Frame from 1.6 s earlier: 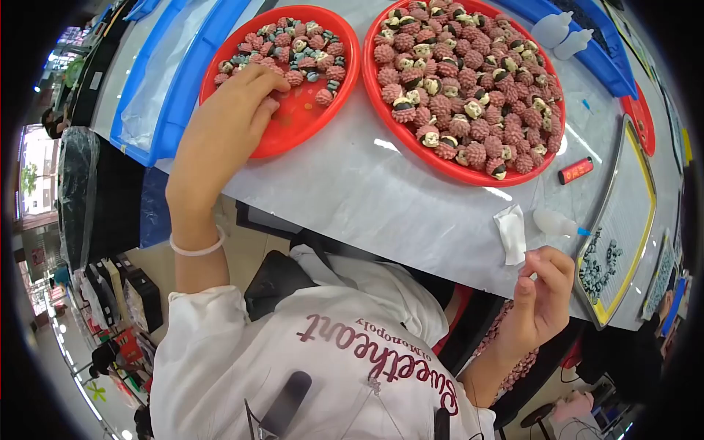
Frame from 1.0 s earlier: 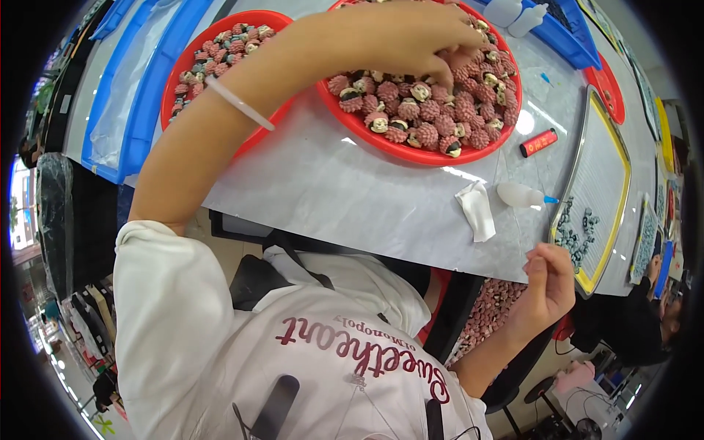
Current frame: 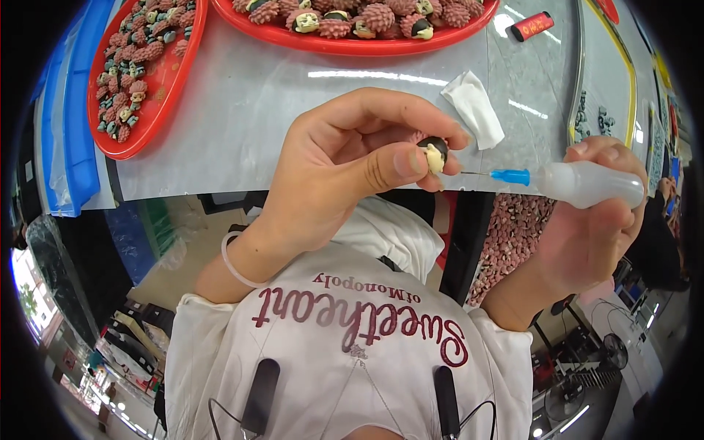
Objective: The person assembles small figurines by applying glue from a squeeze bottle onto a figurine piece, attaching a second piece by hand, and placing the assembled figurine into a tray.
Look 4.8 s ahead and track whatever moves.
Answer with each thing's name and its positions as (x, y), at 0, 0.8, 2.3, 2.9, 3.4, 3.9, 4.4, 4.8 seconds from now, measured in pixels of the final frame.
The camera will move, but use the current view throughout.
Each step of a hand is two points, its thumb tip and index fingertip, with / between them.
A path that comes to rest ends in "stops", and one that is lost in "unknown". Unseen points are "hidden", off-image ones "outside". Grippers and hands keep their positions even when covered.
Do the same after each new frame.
squeeze glue bottle with blue needle tip: (583, 184) (594, 209) (530, 138) stops
pink and cream figurine head: (432, 153) (439, 147) (417, 134) (490, 171) (475, 180) (462, 167) (462, 179) (447, 142)
small blue-grey figurine body: hidden hidden (607, 125) (549, 179) (500, 187) (484, 170) (485, 189) (461, 148)
left hand: (430, 156)/(438, 121) (441, 154)/(440, 114) (407, 133)/(405, 105) (496, 177)/(484, 132) (481, 199)/(473, 147) (465, 194)/(463, 137) (459, 191)/(455, 141) (471, 158)/(456, 113)
right hand: (623, 223)/(601, 147) (607, 247)/(620, 184) (614, 135)/(618, 127) (561, 203)/(563, 153) (493, 196)/(529, 194) (473, 183)/(507, 174) (483, 195)/(506, 182) (471, 180)/(495, 160)

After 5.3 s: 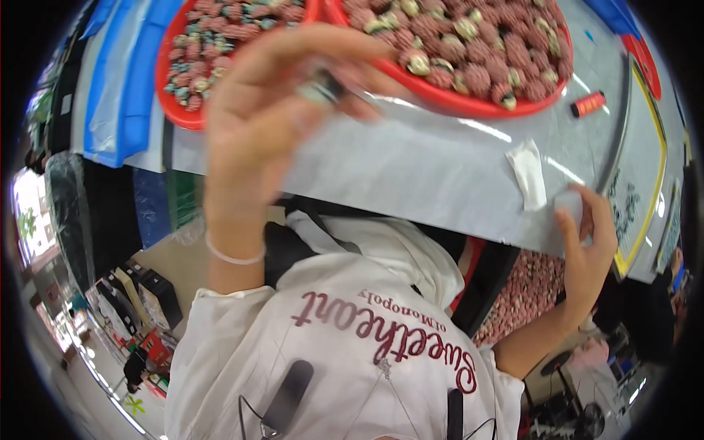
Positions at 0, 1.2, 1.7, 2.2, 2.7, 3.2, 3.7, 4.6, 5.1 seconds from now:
squeeze glue bottle with blue needle tip: (569, 206) (609, 230) (599, 250) (580, 280) (620, 234) (586, 163) stops
pink and cream figurine head: hidden hidden (490, 206) (492, 212) (503, 210) (469, 190) (495, 198) (509, 242) (509, 232)
small blue-grey figurine body: hidden hidden hidden hidden hidden hidden (625, 225) (524, 248) (522, 238)
left hand: (316, 113)/(351, 40) (507, 204)/(522, 165) (492, 211)/(498, 183) (499, 226)/(499, 185) (515, 215)/(508, 185) (490, 201)/(480, 168) (509, 208)/(502, 174) (511, 256)/(507, 209) (507, 264)/(510, 211)
right hand: (566, 214)/(580, 195) (623, 236)/(615, 206) (630, 280)/(619, 216) (565, 326)/(599, 262) (623, 253)/(630, 221) (625, 205)/(637, 193) (624, 234)/(633, 217) (508, 266)/(549, 252) (504, 256)/(548, 236)

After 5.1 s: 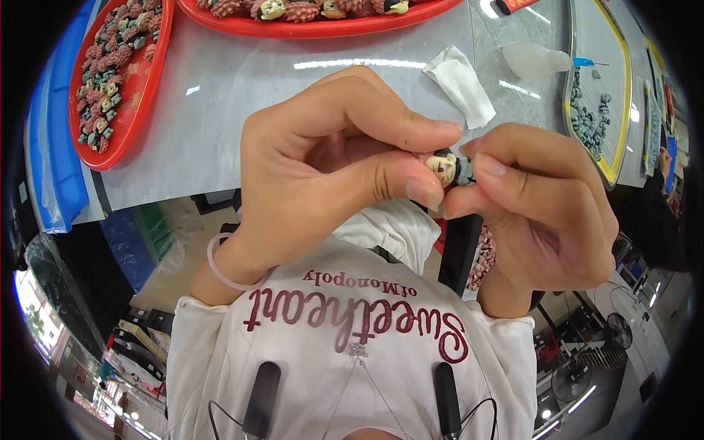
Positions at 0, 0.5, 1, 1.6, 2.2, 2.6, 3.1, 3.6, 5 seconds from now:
squeeze glue bottle with blue needle tip: (536, 60) (536, 60) (536, 60) (531, 69) (585, 163) (573, 193) (599, 193) (539, 67) (539, 70)
pink and cream figurine head: (441, 167) (104, 95) (110, 98) (116, 101) stops
small blue-grey figurine body: (464, 170) (115, 89) (116, 102) (118, 115) stops
pink and cream figurine head: hidden hidden hidden outside (414, 133) (416, 146) (414, 133) (404, 141) (465, 179)
left hand: (444, 213)/(436, 139) (118, 85)/(119, 61) unknown
right hand: (444, 200)/(500, 160) (529, 200)/(535, 124) (568, 141)/(569, 125) (528, 73)/(538, 48) (629, 202)/(597, 120) (607, 242)/(612, 147) (594, 241)/(614, 164) (535, 86)/(566, 58) (504, 219)/(540, 177)

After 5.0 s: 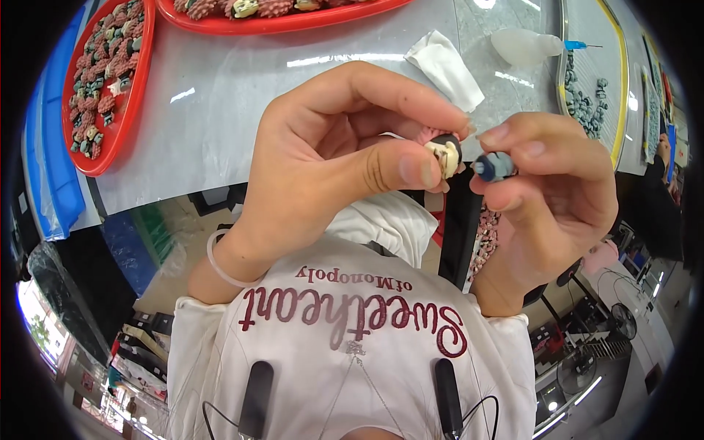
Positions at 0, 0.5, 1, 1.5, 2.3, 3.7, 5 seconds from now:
squeeze glue bottle with blue needle tip: (526, 47) (526, 47) (526, 47) (526, 47) (529, 35) (599, 133) (587, 174)
pink and cream figurine head: (443, 154) (431, 138) (92, 108) hidden hidden hidden hidden
small blue-grey figurine body: (494, 166) (458, 144) (104, 98) hidden hidden hidden hidden
pink and cream figurine head: hidden hidden hidden hidden outside (359, 110) (371, 115)
left hand: (444, 169)/(433, 112) (434, 160)/(425, 101) (106, 105)/(108, 81) unknown
right hand: (492, 198)/(531, 150) (453, 149)/(490, 138) (532, 156)/(525, 92) (547, 115)/(554, 96) (523, 50)/(532, 26) (615, 153)/(589, 111) (610, 253)/(611, 156)

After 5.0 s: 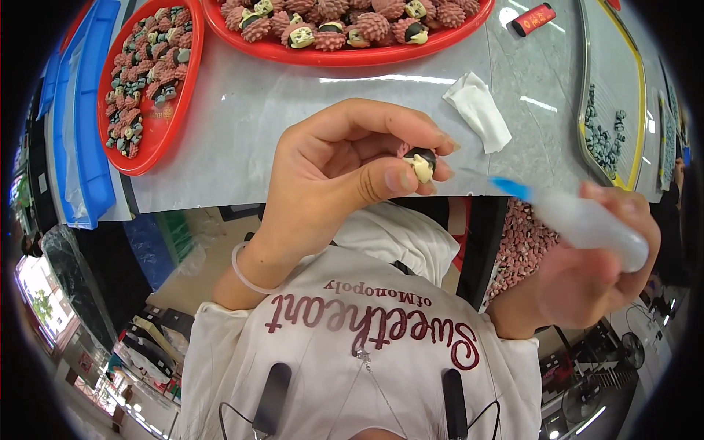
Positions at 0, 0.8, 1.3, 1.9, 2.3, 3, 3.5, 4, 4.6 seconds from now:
squeeze glue bottle with blue needle tip: (586, 225) (560, 96) (560, 96) (560, 96) (560, 96) (560, 96) (560, 96) (588, 146) (591, 168)
pink and cream figurine head: (419, 164) (360, 154) (421, 174) (461, 194) (453, 188) (149, 115) (149, 119) stops
small blue-grey figurine body: hidden (623, 123) (608, 175) (497, 197) (476, 190) (159, 99) (155, 118) (152, 137) (152, 137)
pink and cream figurine head: hidden hidden hidden hidden hidden hidden hidden (399, 149) (424, 163)
left hand: (422, 178)/(420, 133) (372, 167)/(369, 129) (432, 180)/(433, 140) (457, 204)/(449, 153) (446, 202)/(441, 152) (146, 108)/(150, 81) outside (418, 192)/(416, 129) (420, 171)/(434, 139)
right hand: (603, 288)/(615, 203) (624, 131)/(631, 123) (612, 190)/(621, 165) (496, 229)/(522, 184) (467, 211)/(500, 195) (543, 181)/(548, 145) (603, 173)/(608, 156) (606, 170)/(589, 122) (626, 197)/(595, 127)

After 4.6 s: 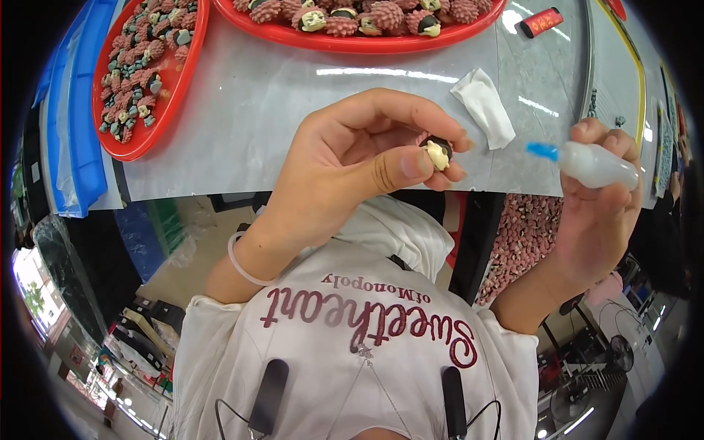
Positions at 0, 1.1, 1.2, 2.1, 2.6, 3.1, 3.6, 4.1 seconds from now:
squeeze glue bottle with blue needle tip: (596, 166) (603, 139) (580, 101) (560, 91) stops
pink and cream figurine head: (436, 152) (441, 158) (441, 158) (471, 164) (487, 189) (482, 188) (149, 67) hidden
small blue-grey figurine body: hidden hidden hidden (595, 182) (519, 197) (496, 194) (163, 65) hidden
left hand: (434, 159)/(443, 129) (434, 177)/(445, 129) (440, 182)/(444, 135) (476, 168)/(468, 128) (492, 202)/(473, 145) (489, 213)/(474, 156) (180, 63)/(177, 27) outside
right hand: (628, 195)/(599, 127) (613, 149)/(624, 134) (575, 111)/(605, 105) (592, 191)/(604, 164) (517, 217)/(547, 180) (494, 200)/(523, 200) (545, 219)/(553, 149) (585, 159)/(595, 145)

